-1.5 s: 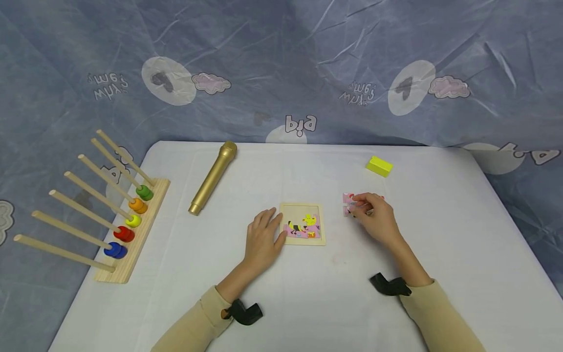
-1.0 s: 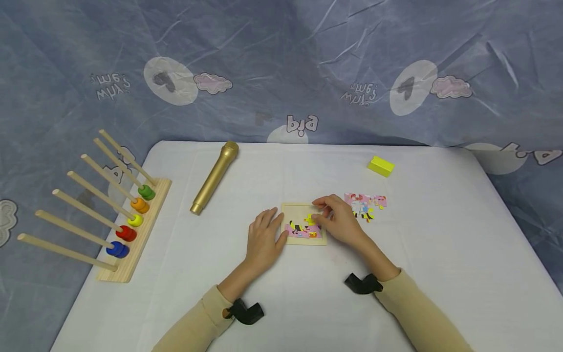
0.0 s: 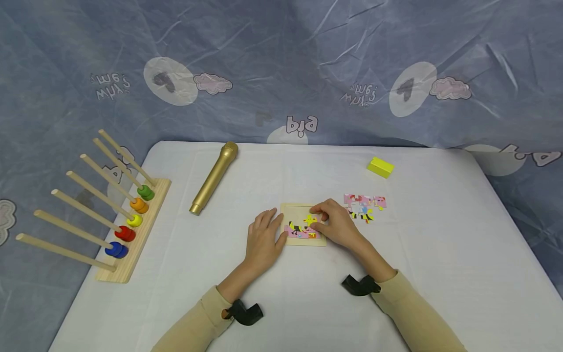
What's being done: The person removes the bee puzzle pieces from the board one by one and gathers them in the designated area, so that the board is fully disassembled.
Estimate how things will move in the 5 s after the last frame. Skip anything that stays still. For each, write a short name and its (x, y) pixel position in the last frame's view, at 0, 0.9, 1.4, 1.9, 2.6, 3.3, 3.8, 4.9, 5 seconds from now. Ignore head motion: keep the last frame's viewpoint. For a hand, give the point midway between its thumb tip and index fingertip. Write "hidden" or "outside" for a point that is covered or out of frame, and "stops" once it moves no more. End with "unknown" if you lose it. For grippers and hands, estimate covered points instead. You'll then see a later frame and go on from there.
puzzle piece with yellow bee face: (311, 220) (313, 219) (313, 220) (313, 220) (358, 209) (385, 213) (381, 214) stops
right hand: (317, 219) (317, 219) (318, 218) (317, 218) (365, 205) (393, 209) (390, 210) (386, 203) (379, 204)

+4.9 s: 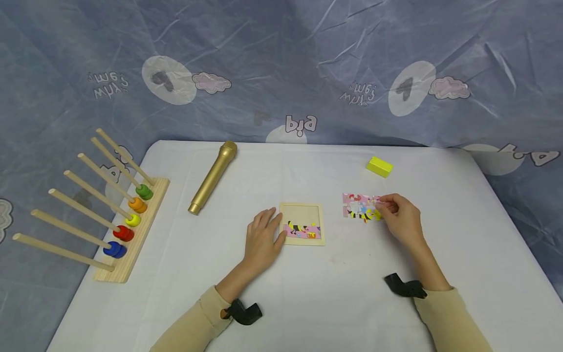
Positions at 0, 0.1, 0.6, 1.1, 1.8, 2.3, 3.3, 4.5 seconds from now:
pink corner puzzle piece with bee tail: (289, 230) (289, 230) (289, 230) (289, 230) (288, 229) (288, 229) (289, 227) (355, 220)
right hand: (385, 203) (378, 203) (325, 214) (299, 223) (299, 229) (298, 231) (300, 225) (366, 217)

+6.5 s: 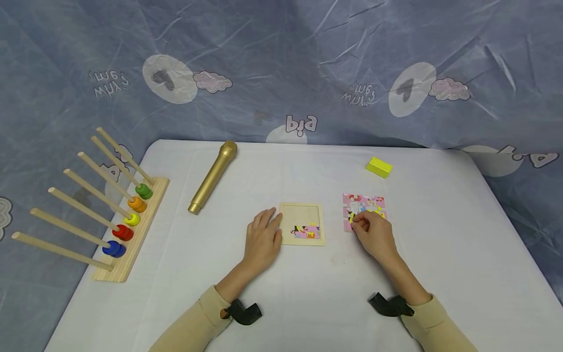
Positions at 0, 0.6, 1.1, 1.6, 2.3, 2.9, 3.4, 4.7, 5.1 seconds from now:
pink edge puzzle piece with bee stripes: (300, 232) (300, 232) (300, 232) (298, 230) (300, 231) (300, 231) (299, 232) (367, 227) (366, 227)
right hand: (360, 224) (352, 216) (310, 224) (305, 227) (308, 232) (308, 233) (308, 230) (378, 224) (378, 225)

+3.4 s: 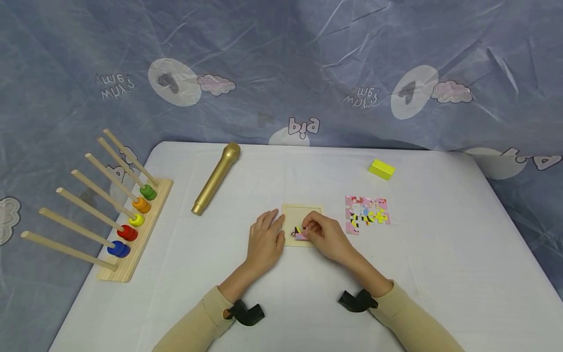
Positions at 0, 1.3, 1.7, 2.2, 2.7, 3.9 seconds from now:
pink edge puzzle piece with bee stripes: (301, 234) (369, 229) stops
right hand: (310, 231) (380, 225) (380, 226) (380, 227) (374, 220) (321, 229)

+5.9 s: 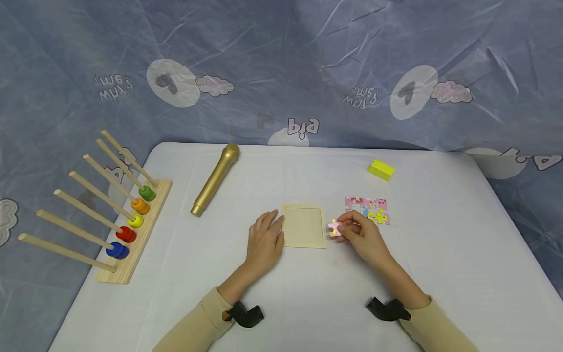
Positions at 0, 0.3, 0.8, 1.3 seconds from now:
pink corner puzzle piece with orange pot: (335, 229) (379, 226) (385, 231) hidden
right hand: (345, 226) (386, 222) (396, 227) unknown

